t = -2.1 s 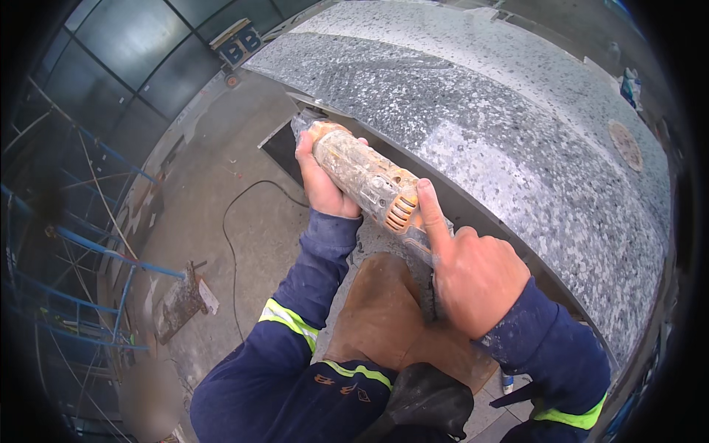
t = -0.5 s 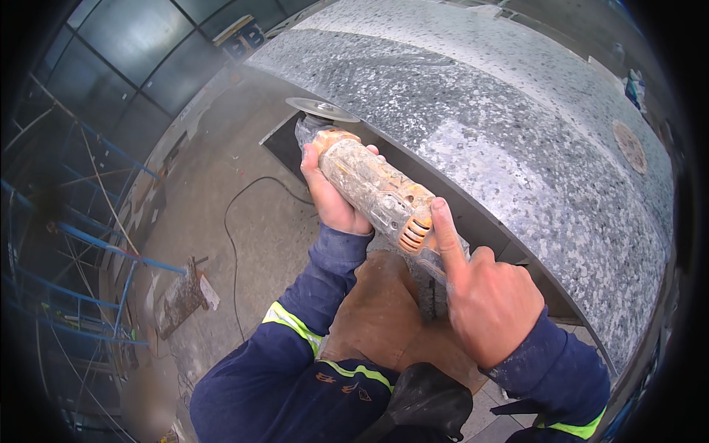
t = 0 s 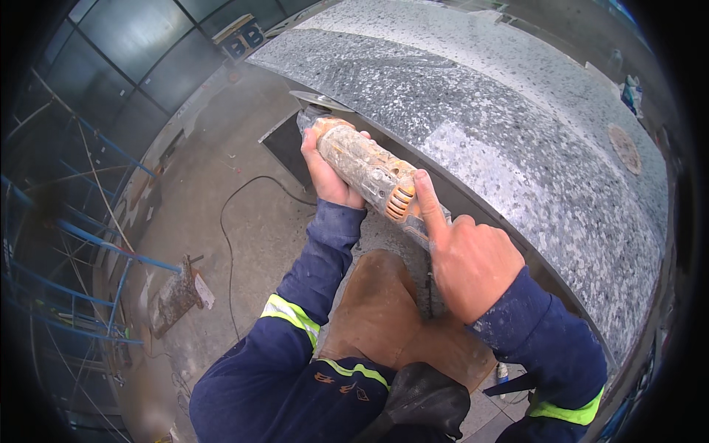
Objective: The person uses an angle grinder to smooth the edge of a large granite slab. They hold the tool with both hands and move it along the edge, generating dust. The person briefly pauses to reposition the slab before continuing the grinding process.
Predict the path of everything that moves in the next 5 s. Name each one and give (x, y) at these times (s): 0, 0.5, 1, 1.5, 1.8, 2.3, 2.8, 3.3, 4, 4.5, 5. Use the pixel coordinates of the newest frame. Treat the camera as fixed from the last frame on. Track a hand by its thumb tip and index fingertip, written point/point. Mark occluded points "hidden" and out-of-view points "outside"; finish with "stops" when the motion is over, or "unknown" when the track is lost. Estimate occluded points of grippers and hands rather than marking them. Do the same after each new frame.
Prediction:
dusty orange angle grinder: (361, 166) (372, 181) (387, 196) (375, 179) (375, 183) (386, 196) (383, 190) (367, 173) (379, 189) (392, 202) (376, 187)
left hand: (300, 133)/(346, 126) (304, 142)/(354, 135) (314, 156)/(369, 147) (307, 141)/(356, 134) (306, 143)/(356, 138) (312, 154)/(367, 147) (310, 149)/(363, 142) (303, 137)/(348, 130) (311, 147)/(360, 141) (315, 159)/(371, 150) (305, 148)/(356, 139)
right hand: (447, 249)/(429, 174) (466, 274)/(447, 194) (478, 297)/(464, 224) (462, 271)/(447, 196) (462, 276)/(450, 203) (474, 296)/(462, 223) (471, 287)/(458, 213) (454, 257)/(439, 185) (470, 282)/(457, 207) (481, 304)/(469, 231) (463, 277)/(450, 205)

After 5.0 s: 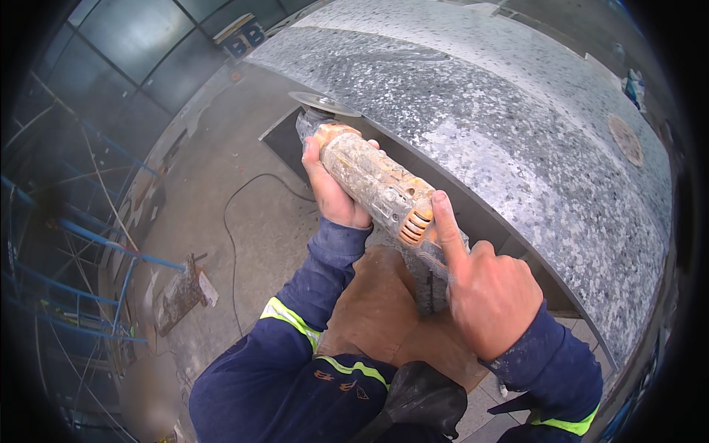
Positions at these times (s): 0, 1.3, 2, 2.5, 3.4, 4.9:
dusty orange angle grinder: (370, 181) (384, 194) (377, 188) (365, 172) (384, 194) (370, 170)
left hand: (301, 143)/(352, 134) (309, 151)/(365, 143) (306, 146)/(360, 139) (300, 134)/(349, 128) (312, 150)/(365, 143) (303, 134)/(351, 127)
right hand: (459, 274)/(443, 199) (475, 298)/(463, 222) (468, 289)/(455, 213) (454, 262)/(439, 181) (476, 299)/(465, 219) (460, 259)/(444, 182)

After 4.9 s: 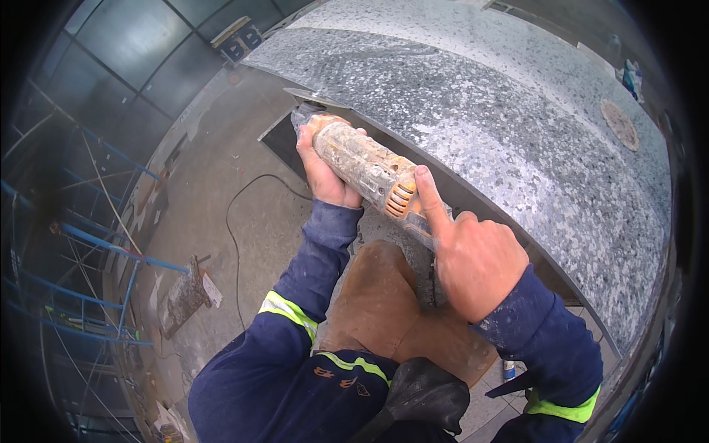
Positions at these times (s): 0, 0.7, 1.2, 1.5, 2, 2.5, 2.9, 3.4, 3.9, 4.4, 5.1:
dusty orange angle grinder: (359, 163) (380, 189) (390, 203) (386, 192) (366, 172) (368, 176) (385, 194) (398, 208) (379, 190) (366, 171) (377, 184)
left hand: (294, 132)/(341, 124) (305, 147)/(358, 139) (311, 158)/(371, 150) (310, 150)/(366, 141) (299, 136)/(345, 129) (301, 136)/(347, 130) (309, 150)/(362, 143) (316, 160)/(376, 152) (306, 149)/(357, 141) (299, 136)/(346, 128) (305, 145)/(355, 137)
right hand: (451, 245)/(430, 169) (473, 286)/(459, 210) (486, 308)/(473, 231) (480, 297)/(468, 218) (456, 259)/(442, 186) (462, 267)/(446, 187) (479, 292)/(467, 216) (492, 315)/(481, 238) (475, 288)/(460, 211) (457, 257)/(442, 182) (471, 276)/(456, 203)

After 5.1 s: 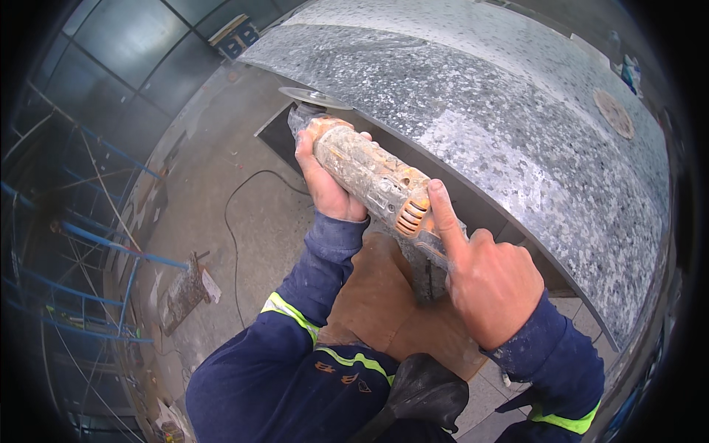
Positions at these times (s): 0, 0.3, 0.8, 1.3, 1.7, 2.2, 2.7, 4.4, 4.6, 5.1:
dusty orange angle grinder: (363, 172) (373, 184) (385, 193) (381, 184) (363, 170) (357, 161) (377, 185) (359, 167) (362, 166) (384, 192)
left hand: (295, 136)/(344, 127) (299, 145)/(352, 135) (306, 151)/(364, 142) (306, 144)/(360, 136) (296, 133)/(343, 125) (290, 127)/(337, 119) (303, 142)/(356, 135) (293, 133)/(341, 125) (296, 130)/(342, 122) (306, 149)/(362, 139)
right hand: (459, 263)/(441, 188) (472, 284)/(455, 205) (483, 297)/(469, 218) (477, 288)/(462, 209) (461, 264)/(442, 181) (450, 245)/(430, 167) (473, 283)/(459, 207) (458, 253)/(435, 175) (457, 251)/(440, 176) (480, 292)/(469, 215)

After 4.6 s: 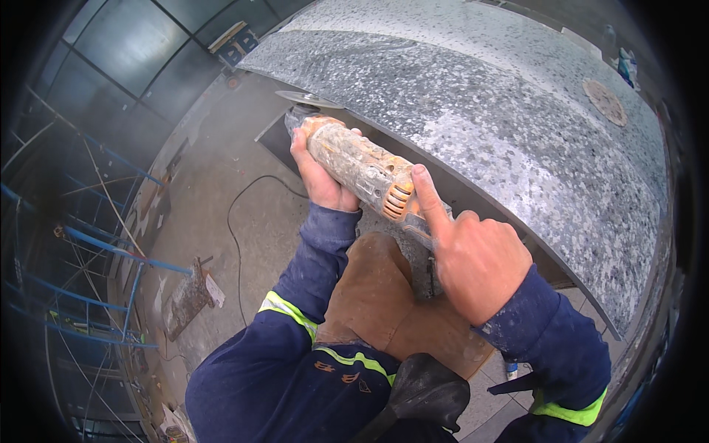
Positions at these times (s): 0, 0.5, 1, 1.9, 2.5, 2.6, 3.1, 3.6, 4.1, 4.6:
dusty orange angle grinder: (354, 164) (374, 188) (389, 199) (368, 176) (349, 156) (346, 154) (365, 175) (388, 195) (376, 184) (359, 167)
left hand: (291, 133)/(335, 124) (300, 150)/(354, 139) (309, 156)/(366, 146) (294, 140)/(342, 130) (292, 126)/(327, 119) (289, 127)/(326, 118) (299, 140)/(342, 131) (311, 153)/(360, 144) (301, 148)/(352, 136) (296, 136)/(338, 125)
right hand: (449, 243)/(428, 170) (473, 283)/(457, 206) (489, 306)/(474, 221) (464, 263)/(443, 187) (441, 230)/(417, 154) (437, 227)/(413, 151) (465, 261)/(443, 187) (496, 293)/(473, 216) (481, 277)/(459, 201) (458, 247)/(436, 175)

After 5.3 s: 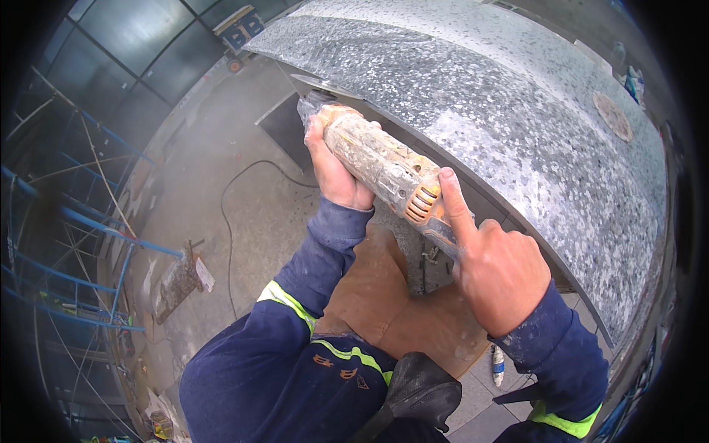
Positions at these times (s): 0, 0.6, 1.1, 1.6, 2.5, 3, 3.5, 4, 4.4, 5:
dusty orange angle grinder: (373, 158) (400, 187) (411, 201) (386, 174) (372, 158) (402, 188) (413, 199) (407, 194) (385, 171) (372, 148)
left hand: (307, 120)/(349, 115) (324, 138)/(371, 132) (325, 152)/(386, 142) (315, 131)/(363, 123) (303, 120)/(348, 113) (326, 139)/(372, 132) (326, 149)/(384, 139) (323, 146)/(381, 136) (311, 130)/(361, 121) (308, 116)/(349, 110)
right hand: (468, 251)/(452, 176) (498, 291)/(485, 212) (507, 311)/(497, 233) (485, 273)/(470, 195) (470, 247)/(454, 173) (500, 292)/(487, 212) (504, 317)/(501, 230) (504, 302)/(492, 223) (483, 268)/(467, 190) (463, 235)/(441, 155)

